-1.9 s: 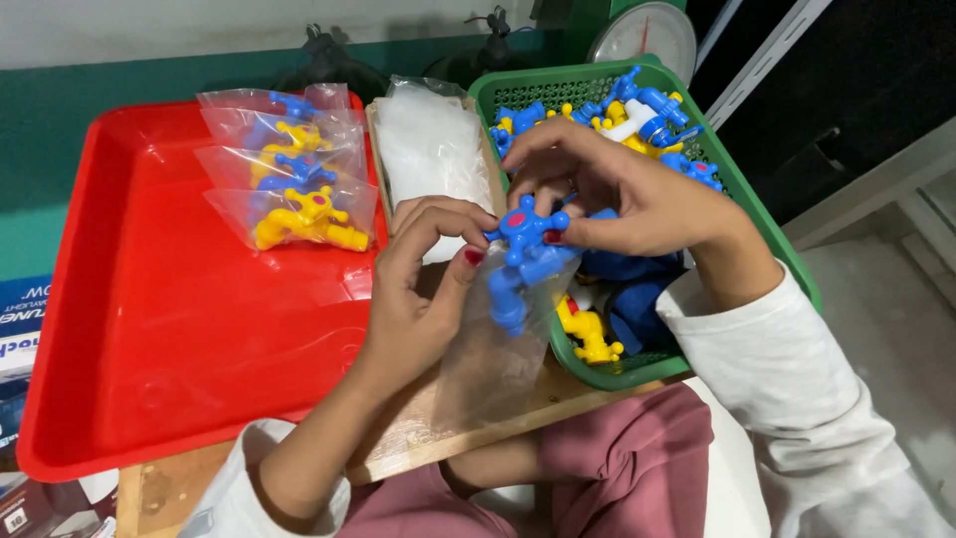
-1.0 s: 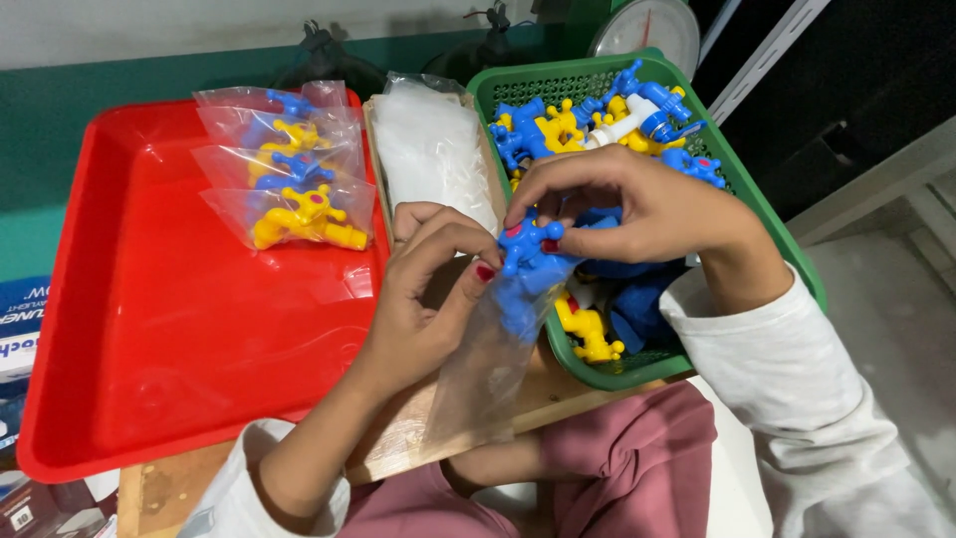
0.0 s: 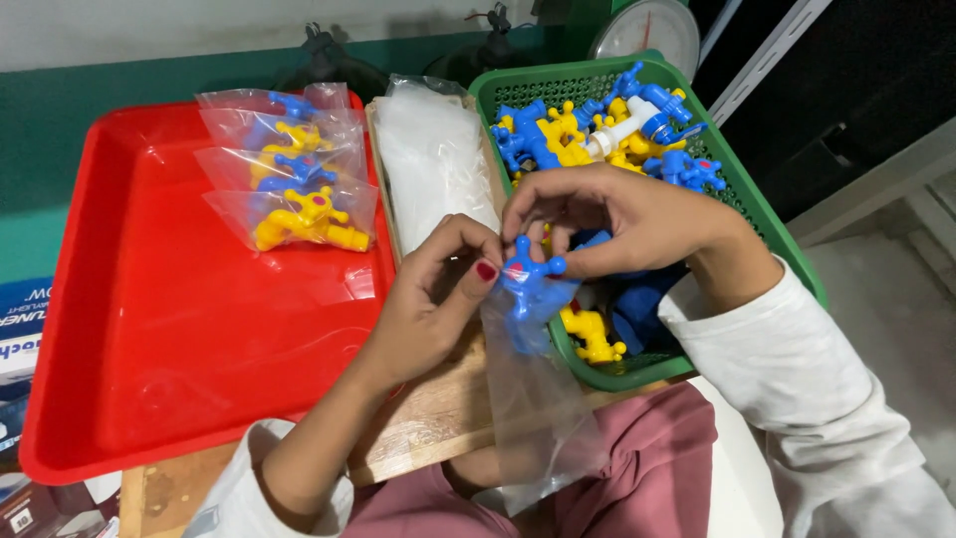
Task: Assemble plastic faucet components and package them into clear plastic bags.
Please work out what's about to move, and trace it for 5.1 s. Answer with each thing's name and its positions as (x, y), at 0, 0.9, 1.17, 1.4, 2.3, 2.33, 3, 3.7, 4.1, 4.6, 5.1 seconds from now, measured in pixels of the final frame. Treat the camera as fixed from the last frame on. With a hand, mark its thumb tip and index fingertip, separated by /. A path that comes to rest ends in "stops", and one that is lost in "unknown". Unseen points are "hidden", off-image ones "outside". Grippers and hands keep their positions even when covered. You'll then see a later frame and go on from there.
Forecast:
blue plastic faucet: (535, 291) (540, 302) (522, 302) (527, 280) (512, 324) (512, 324) (512, 262) (477, 248) (488, 240) (500, 262) (507, 299)
clear plastic bag: (538, 389) (541, 392) (518, 382) (555, 337) (552, 358) (552, 358) (530, 327) (500, 324) (494, 303) (500, 314) (508, 305)
left hand: (490, 262)/(500, 265) (473, 238)/(477, 235) (451, 233)/(469, 215) (434, 236)/(455, 246) (431, 268)/(440, 279) (433, 269)/(442, 280) (512, 264)/(459, 183) (507, 289)/(420, 162) (501, 287)/(444, 170) (512, 300)/(463, 177) (455, 243)/(480, 189)
right hand: (545, 270)/(508, 243) (569, 290)/(520, 264) (559, 288)/(485, 226) (524, 209)/(460, 191) (474, 255)/(462, 284) (475, 256)/(464, 286) (535, 177)/(514, 148) (522, 194)/(514, 182) (549, 172)/(553, 170) (570, 169)/(567, 179) (579, 175)/(575, 179)

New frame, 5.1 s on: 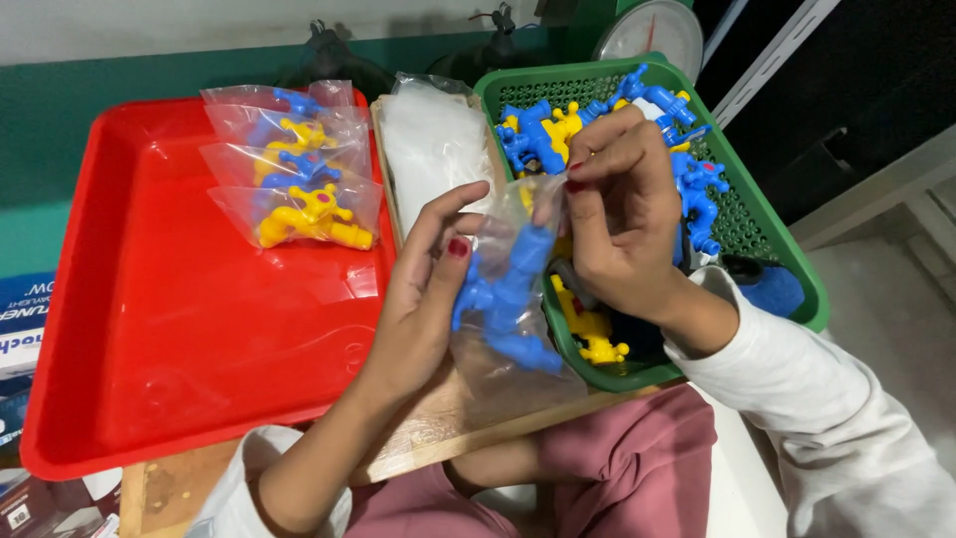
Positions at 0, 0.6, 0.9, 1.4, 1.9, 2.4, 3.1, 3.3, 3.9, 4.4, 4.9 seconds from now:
blue plastic faucet: (511, 296) (492, 315) (479, 309) (486, 322) (528, 288) (547, 252) (546, 256) (553, 275) (569, 263) (579, 273) (572, 306)
clear plastic bag: (511, 302) (492, 295) (479, 291) (486, 310) (534, 267) (551, 239) (557, 233) (568, 252) (583, 236) (595, 250) (589, 272)
left hand: (460, 240)/(484, 187) (458, 239)/(460, 210) (428, 233)/(446, 202) (458, 247)/(470, 252) (542, 322)/(459, 255) (523, 317)/(490, 290) (508, 314)/(481, 312) (508, 333)/(485, 338) (519, 307)/(524, 320) (539, 317)/(543, 343) (545, 361)/(570, 348)
right hand: (584, 173)/(580, 177) (545, 213)/(565, 216) (524, 245)/(502, 236) (527, 234)/(497, 230) (600, 148)/(590, 140) (614, 106)/(589, 111) (624, 92)/(600, 93) (628, 94)/(603, 93) (675, 94)/(639, 90) (749, 80)/(702, 87) (680, 93)/(641, 115)

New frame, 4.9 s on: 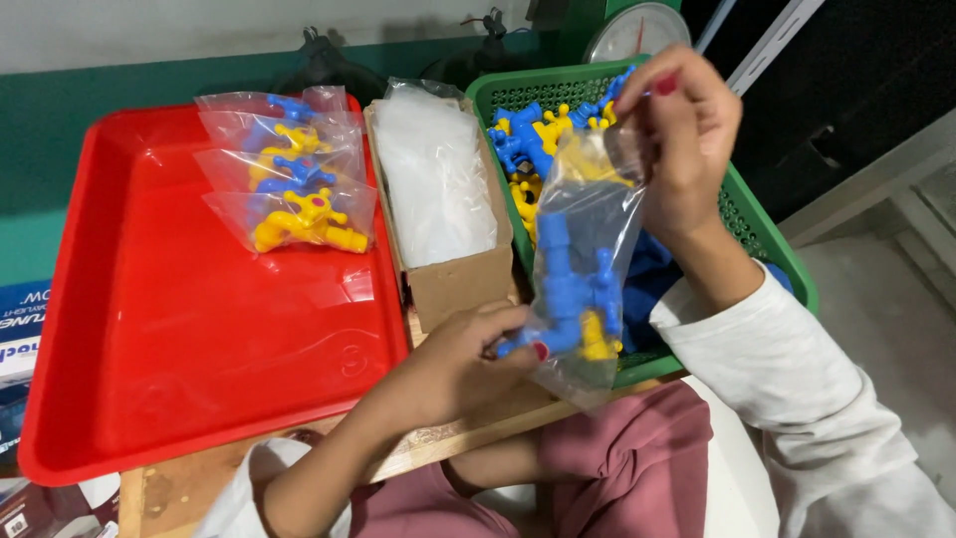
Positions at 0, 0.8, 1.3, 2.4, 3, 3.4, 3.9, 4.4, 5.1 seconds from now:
blue plastic faucet: (563, 296) (561, 290) (559, 273) (561, 250) (539, 238) (543, 234) (553, 234) (573, 217) (555, 268)
clear plastic bag: (580, 262) (576, 265) (578, 245) (581, 221) (569, 209) (571, 207) (576, 207) (603, 186) (577, 240)
left hand: (538, 351)/(563, 338) (555, 344)/(522, 339) (551, 325)/(518, 331) (505, 295)/(509, 277) (470, 265)/(481, 264) (477, 264)/(493, 239) (488, 269)/(501, 247) (502, 281)/(485, 228) (574, 358)/(512, 223)
right hand: (662, 84)/(626, 108) (560, 127)/(550, 127) (586, 91)/(585, 65) (633, 81)/(632, 71) (655, 64)/(650, 58) (664, 51)/(664, 51) (665, 44)/(671, 44) (712, 33)/(716, 25) (662, 184)/(662, 184)

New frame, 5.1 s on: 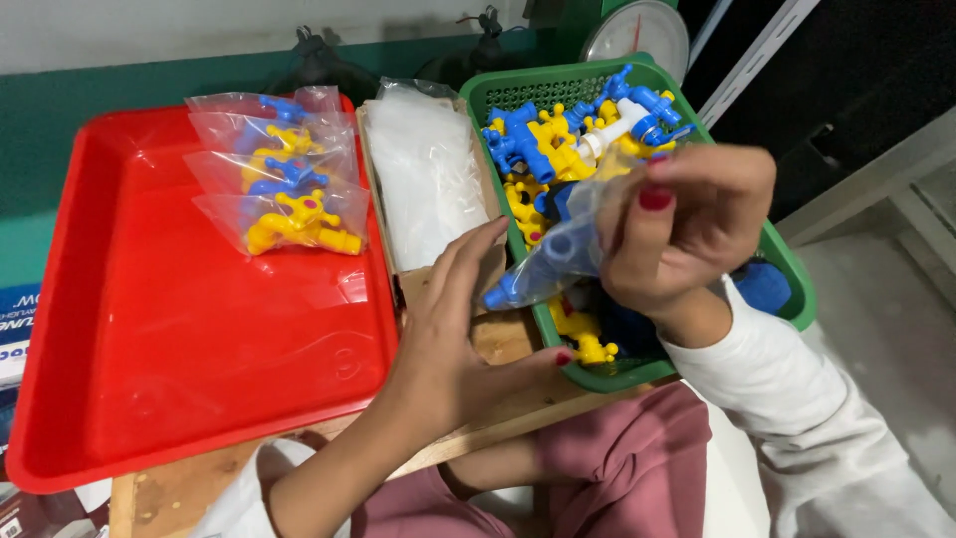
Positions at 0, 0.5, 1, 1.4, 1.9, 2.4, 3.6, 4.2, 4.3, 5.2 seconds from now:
blue plastic faucet: (550, 265) (523, 286) (499, 305) (485, 325) (477, 315) (442, 291) (445, 293) (458, 293) (461, 291) (475, 287)
clear plastic bag: (572, 236) (516, 212) (497, 271) (498, 282) (497, 270) (437, 260) (451, 278) (459, 279) (462, 279) (476, 271)
left hand: (570, 355)/(508, 220) (493, 315)/(476, 318) (501, 291)/(498, 278) (492, 282)/(498, 277) (473, 262)/(476, 244) (423, 230)/(421, 223) (415, 230)/(413, 225) (408, 233)/(424, 226) (406, 235)/(424, 233) (425, 245)/(423, 225)
right hand: (658, 179)/(658, 179) (459, 313)/(438, 264) (537, 222)/(504, 186) (555, 254)/(492, 134) (599, 120)/(560, 66) (455, 223)/(455, 213) (456, 256)/(435, 221) (479, 220)/(446, 224) (480, 222)/(447, 225) (500, 217)/(467, 254)

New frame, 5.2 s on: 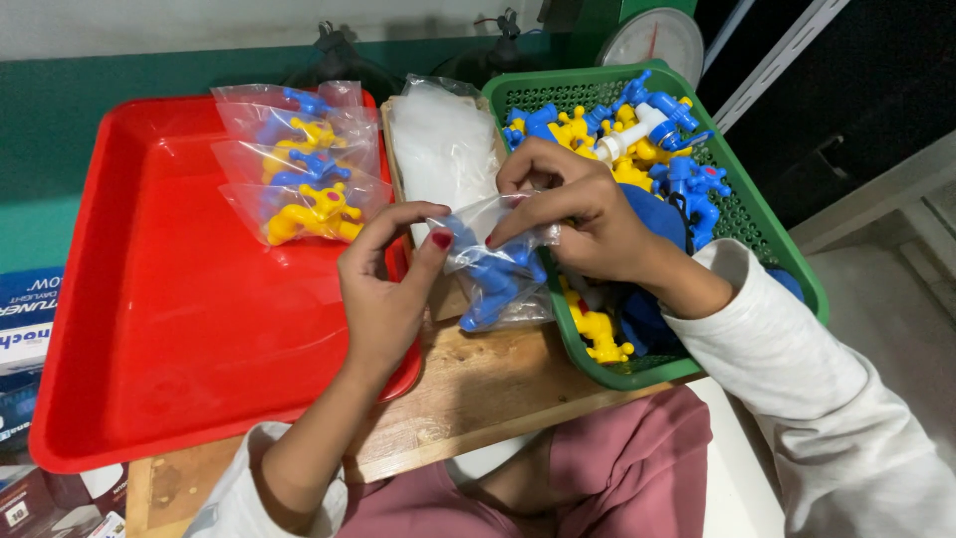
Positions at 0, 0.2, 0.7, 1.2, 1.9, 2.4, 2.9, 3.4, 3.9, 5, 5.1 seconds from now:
blue plastic faucet: (494, 275) (493, 275) (450, 283) (460, 310) (488, 375) (484, 169) (321, 226) (286, 233) (295, 235) stops
clear plastic bag: (496, 260) (495, 260) (455, 268) (479, 295) (491, 345) (480, 154) (319, 212) (279, 219) (286, 222) stops
left hand: (446, 232)/(444, 213) (440, 228)/(442, 218) (390, 217)/(402, 214) (431, 232)/(448, 234) (468, 265)/(495, 256) (403, 266)/(393, 177) (267, 230)/(235, 179) (236, 238)/(222, 173) (258, 237)/(257, 189) (264, 240)/(254, 194) (252, 229)/(250, 192)
right hand: (521, 208)/(488, 242) (528, 211)/(487, 248) (526, 221)/(482, 261) (545, 192)/(484, 210) (506, 312)/(496, 317) (569, 121)/(573, 130) (419, 204)/(416, 176) (370, 219)/(385, 212) (375, 215)/(375, 207) (369, 226)/(373, 205) (365, 222)/(372, 205)

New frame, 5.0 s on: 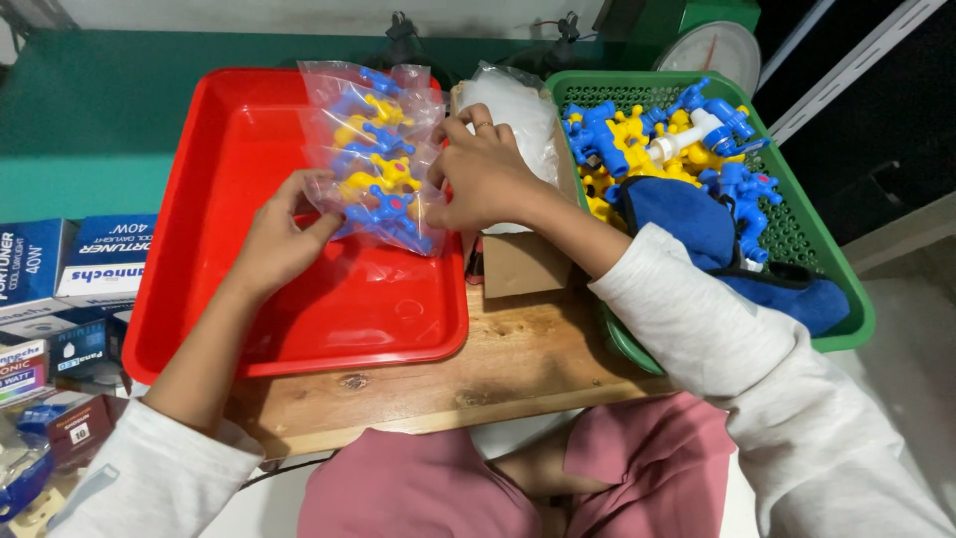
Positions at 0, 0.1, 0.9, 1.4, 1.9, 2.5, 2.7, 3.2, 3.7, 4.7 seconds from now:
blue plastic faucet: (379, 223) (379, 223) (413, 206) stops
clear plastic bag: (375, 209) (375, 209) (413, 192) stops
blue fabric slipper: (715, 251) (715, 251) (715, 251) (715, 251) (709, 248) (680, 272) (686, 274) (737, 269) (735, 285) (735, 285)
yellow plastic faucet: hidden hidden hidden hidden hidden (776, 150) (776, 150) (801, 152) outside (639, 175)
left hand: (339, 222)/(333, 177) (329, 210)/(330, 176) (359, 173)/(368, 151) (587, 217)/(601, 216) (744, 214)/(743, 210) (687, 256)/(676, 212) (721, 280)/(705, 256) (779, 287)/(788, 260) (697, 239)/(686, 185) (548, 187)/(568, 179)
right hand: (438, 218)/(442, 198) (434, 214)/(441, 199) (499, 186)/(498, 168) (618, 210)/(616, 189) (738, 213)/(735, 197) (748, 201)/(737, 148) (709, 190)/(695, 166) (709, 182)/(708, 168) (688, 219)/(677, 184) (476, 468)/(448, 417)

